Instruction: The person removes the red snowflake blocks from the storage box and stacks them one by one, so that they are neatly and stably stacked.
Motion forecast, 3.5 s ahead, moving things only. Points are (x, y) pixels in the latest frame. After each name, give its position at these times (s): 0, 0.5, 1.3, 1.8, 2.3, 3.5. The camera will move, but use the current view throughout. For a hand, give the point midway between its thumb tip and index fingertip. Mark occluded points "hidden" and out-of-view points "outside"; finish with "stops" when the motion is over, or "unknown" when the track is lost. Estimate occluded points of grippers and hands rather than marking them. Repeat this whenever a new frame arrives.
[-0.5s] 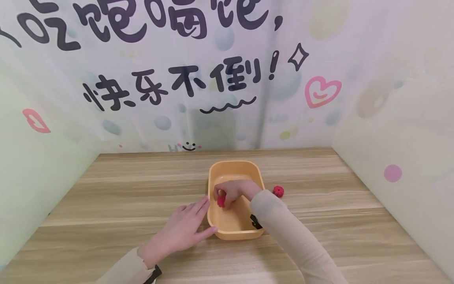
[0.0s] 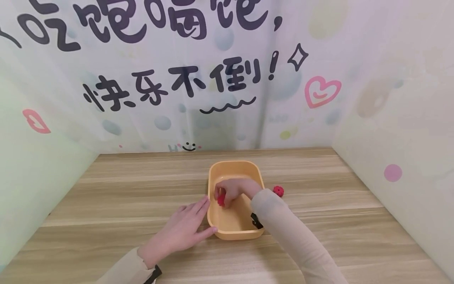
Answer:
red snowflake block: (221, 200) (223, 179) (254, 176) (271, 181) (279, 187) (278, 188)
right hand: (221, 201) (221, 182) (253, 179) (269, 182) (277, 189) (276, 191)

